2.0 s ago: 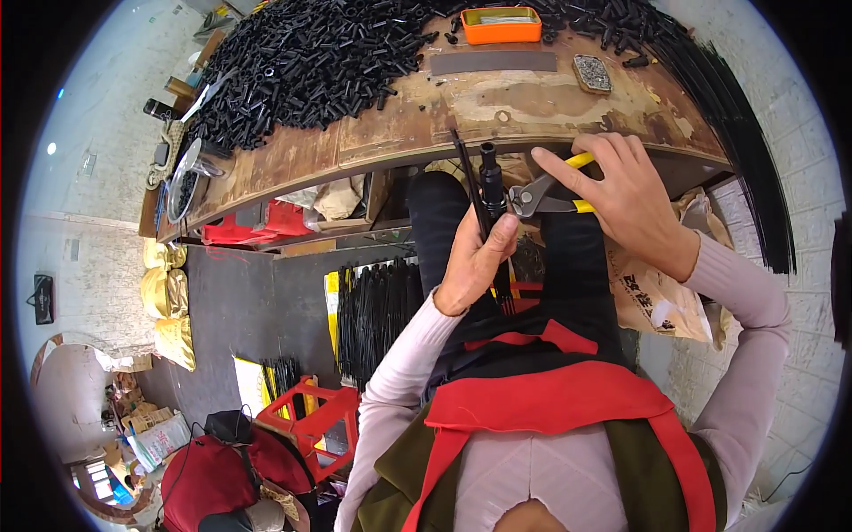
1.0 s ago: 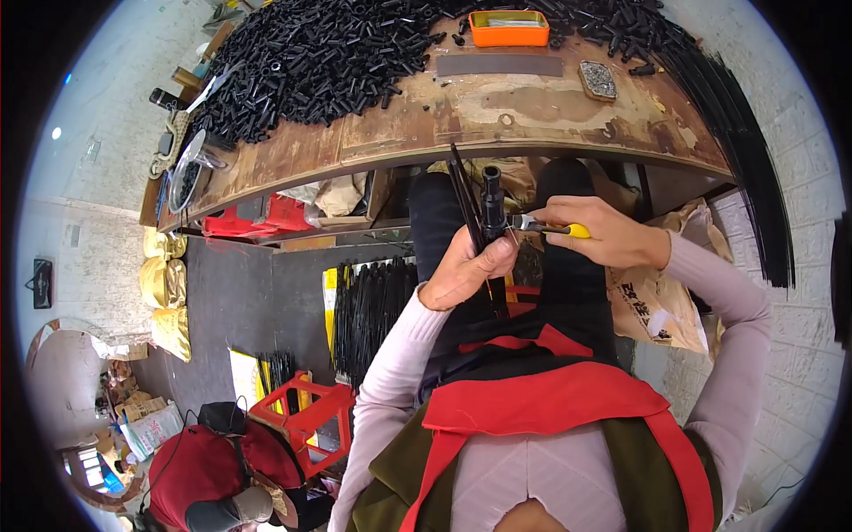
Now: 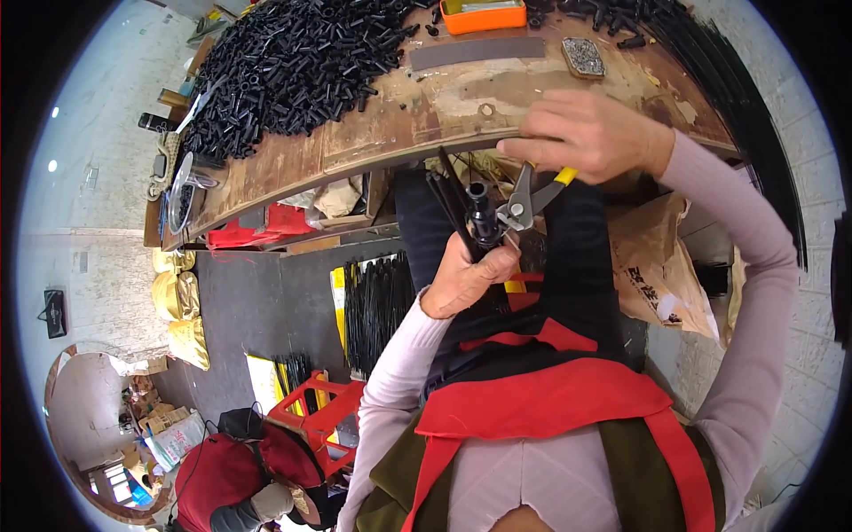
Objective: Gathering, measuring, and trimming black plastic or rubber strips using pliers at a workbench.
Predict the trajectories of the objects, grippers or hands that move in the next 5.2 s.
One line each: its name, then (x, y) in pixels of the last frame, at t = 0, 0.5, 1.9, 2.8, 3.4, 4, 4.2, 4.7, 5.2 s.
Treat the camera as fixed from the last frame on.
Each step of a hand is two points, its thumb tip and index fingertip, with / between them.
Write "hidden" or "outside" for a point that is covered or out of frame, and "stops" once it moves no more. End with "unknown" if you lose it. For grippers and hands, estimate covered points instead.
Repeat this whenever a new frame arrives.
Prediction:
yellow-handled pliers: (535, 193) (551, 201) (561, 209) (561, 214) (553, 194) (538, 174) (554, 176) (544, 178) (542, 200)
bundle of black umbrella ribs: (475, 229) (474, 213) (481, 198) (484, 197) (486, 214) (480, 214) (485, 217) (474, 207) (469, 212)
left hand: (506, 255)/(510, 257) (503, 216)/(497, 229) (504, 191)/(498, 208) (505, 182)/(499, 206) (508, 196)/(502, 216) (502, 196)/(499, 214) (509, 200)/(507, 205) (498, 204)/(496, 215) (494, 210)/(491, 223)
right hand: (547, 165)/(516, 145) (551, 217)/(540, 186) (557, 217)/(537, 208) (554, 220)/(540, 215) (569, 215)/(542, 163) (575, 193)/(537, 144) (578, 199)/(539, 146) (575, 197)/(537, 141) (575, 198)/(544, 149)

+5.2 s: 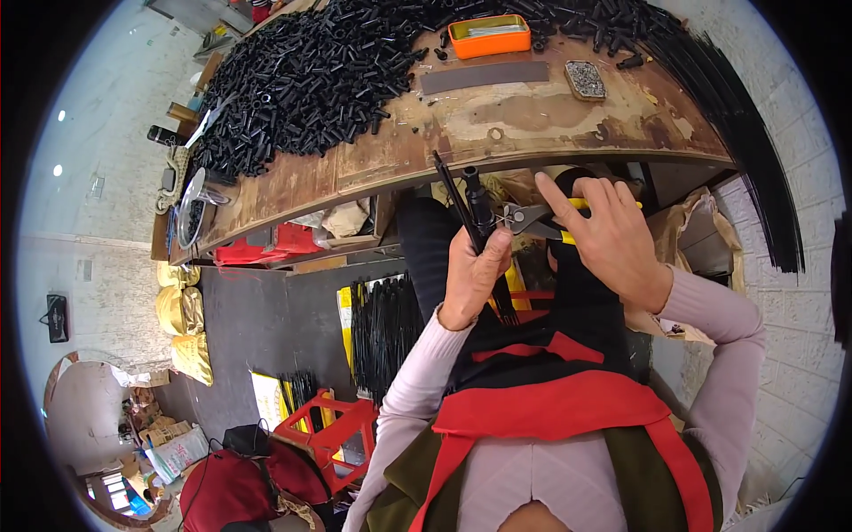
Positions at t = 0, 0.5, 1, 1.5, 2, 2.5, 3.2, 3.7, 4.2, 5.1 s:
yellow-handled pliers: (549, 219) (563, 227) (561, 226) (553, 243) (548, 253) (559, 250) (558, 231) (549, 238) (526, 240) (560, 243)
bundle of black umbrella ribs: (481, 233) (489, 237) (480, 237) (476, 246) (460, 241) (491, 247) (487, 224) (476, 220) (456, 225) (499, 243)
left hand: (505, 230)/(501, 242) (517, 237)/(513, 244) (516, 235)/(519, 211) (519, 248)/(521, 223) (511, 250)/(512, 225) (522, 240)/(525, 229) (510, 213)/(515, 204) (502, 212)/(506, 210) (475, 222)/(479, 209) (534, 224)/(528, 218)
right hand: (579, 217)/(550, 172) (580, 259)/(576, 216) (584, 254)/(572, 213) (580, 268)/(567, 228) (557, 269)/(563, 254) (553, 263)/(559, 264) (555, 243)/(560, 250) (539, 242)/(548, 252) (514, 247)/(522, 256) (551, 245)/(547, 252)

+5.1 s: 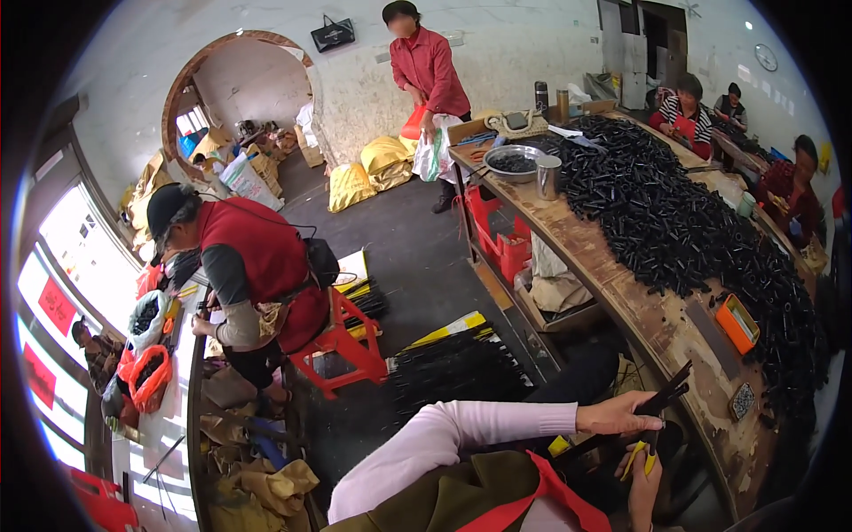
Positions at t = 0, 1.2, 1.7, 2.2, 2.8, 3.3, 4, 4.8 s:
yellow-handled pliers: (643, 454) (641, 464) (634, 450) (641, 453) (649, 461) (740, 400) (759, 403) (674, 410)
bundle of black umbrella ribs: (636, 412) (643, 413) (632, 392) (632, 398) (640, 374) (652, 394) (642, 408) (627, 397)
left hand: (661, 424)/(658, 420) (655, 425)/(672, 399) (640, 412)/(643, 413) (640, 418)/(644, 419) (647, 396)/(656, 390) (669, 397)/(664, 403) (650, 420)/(664, 400) (636, 379)/(654, 397)
right hand: (640, 449)/(631, 451) (643, 455)/(634, 455) (626, 452)/(638, 434) (635, 461)/(647, 442) (645, 466)/(653, 462) (740, 409)/(744, 404) (756, 406)/(753, 398) (649, 407)/(644, 400)

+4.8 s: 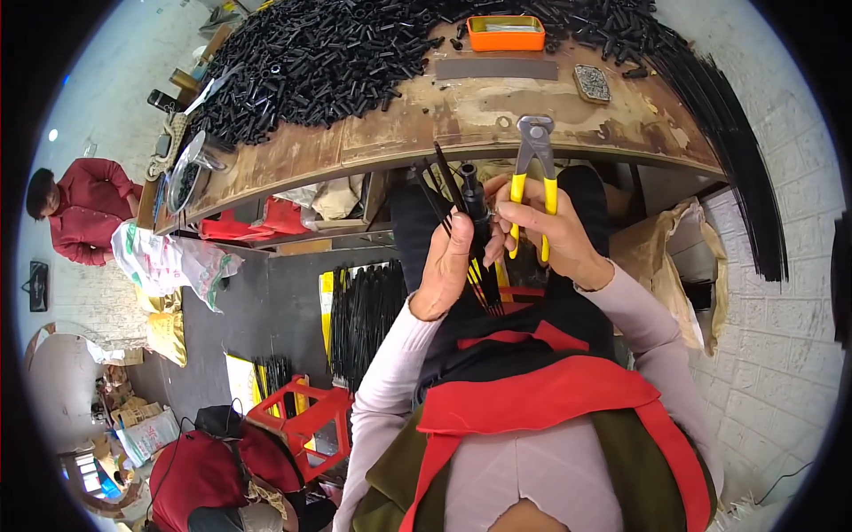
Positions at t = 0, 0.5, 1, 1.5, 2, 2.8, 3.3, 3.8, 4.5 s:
yellow-handled pliers: (534, 176) (560, 182) (554, 199) (547, 215) (571, 235) (566, 236) (560, 233) (571, 211) (591, 127)
bundle of black umbrella ribs: (470, 229) (466, 224) (473, 222) (475, 218) (469, 215) (482, 220) (482, 223) (488, 212) (345, 209)
left hand: (453, 214)/(498, 186) (452, 208)/(498, 188) (463, 209)/(510, 190) (471, 203)/(509, 186) (459, 199)/(515, 199) (468, 205)/(514, 224) (470, 205)/(515, 217) (474, 187)/(523, 206) (234, 198)/(277, 157)
right hand: (504, 207)/(492, 203) (512, 214)/(516, 202) (514, 213)/(517, 207) (520, 204)/(521, 195) (568, 250)/(568, 248) (568, 255)/(546, 237) (562, 246)/(550, 244) (582, 230)/(568, 216) (552, 235)/(552, 219)

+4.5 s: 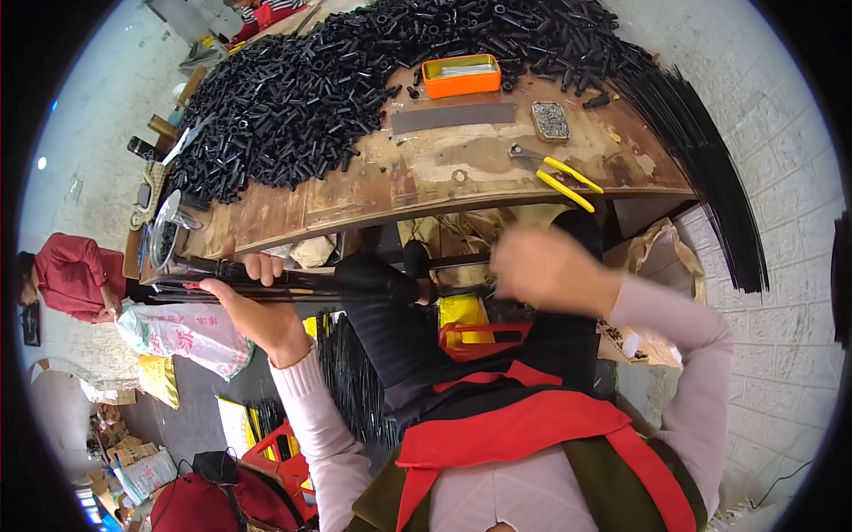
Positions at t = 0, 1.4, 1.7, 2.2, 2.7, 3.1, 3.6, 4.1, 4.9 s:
bundle of black umbrella ribs: (313, 283) (472, 318) (478, 304) (479, 311) (482, 272) (487, 247) (474, 282) (465, 282) (496, 309)
small black plastic cap: hidden hidden hidden hidden hidden hidden hidden (488, 138) (521, 252)
left hand: (211, 280)/(246, 235) (472, 300)/(464, 292) (483, 291)/(469, 288) (482, 306)/(477, 296) (477, 254)/(472, 249) (489, 237)/(482, 231) (479, 268)/(471, 264) (474, 264)/(471, 247) (515, 282)/(521, 260)
right hand: (515, 290)/(513, 276) (472, 305)/(481, 286) (484, 292)/(501, 275) (493, 300)/(508, 282) (576, 152)/(566, 156) (515, 93)/(512, 85) (525, 87)/(523, 83) (500, 142)/(490, 127) (536, 246)/(525, 239)

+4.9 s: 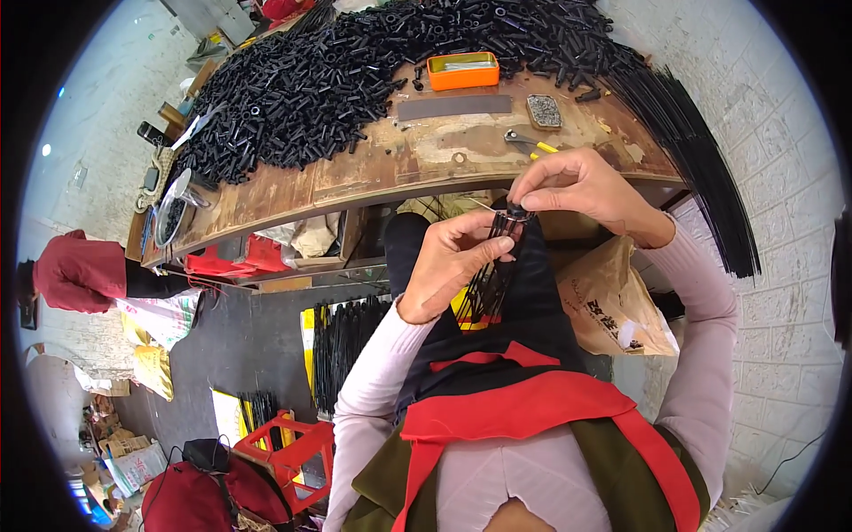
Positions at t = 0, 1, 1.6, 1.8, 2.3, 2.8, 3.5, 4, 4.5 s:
yellow-handled pliers: (535, 148) (535, 148) (535, 148) (535, 148) (535, 148) (535, 148) (535, 148) (537, 154) (552, 196)
bundle of black umbrella ribs: (493, 269) (512, 256) (477, 258) (462, 254) (444, 257) (441, 261) (439, 260) (457, 251) (437, 264)
small black plastic cap: (515, 211) (529, 214) (473, 191) (429, 195) (404, 184) (398, 188) (409, 197) (444, 188) (420, 217)
left hand: (510, 241)/(516, 223) (515, 230)/(522, 220) (481, 217)/(462, 204) (447, 213)/(423, 181) (416, 197)/(409, 175) (413, 192)/(406, 165) (413, 202)/(399, 170) (466, 192)/(466, 185) (449, 215)/(448, 206)
right hand: (529, 205)/(519, 201) (540, 228)/(543, 208) (485, 203)/(487, 151) (466, 244)/(461, 235) (435, 247)/(435, 243) (428, 248)/(430, 245) (457, 231)/(457, 228) (542, 165)/(552, 144) (550, 163)/(536, 173)

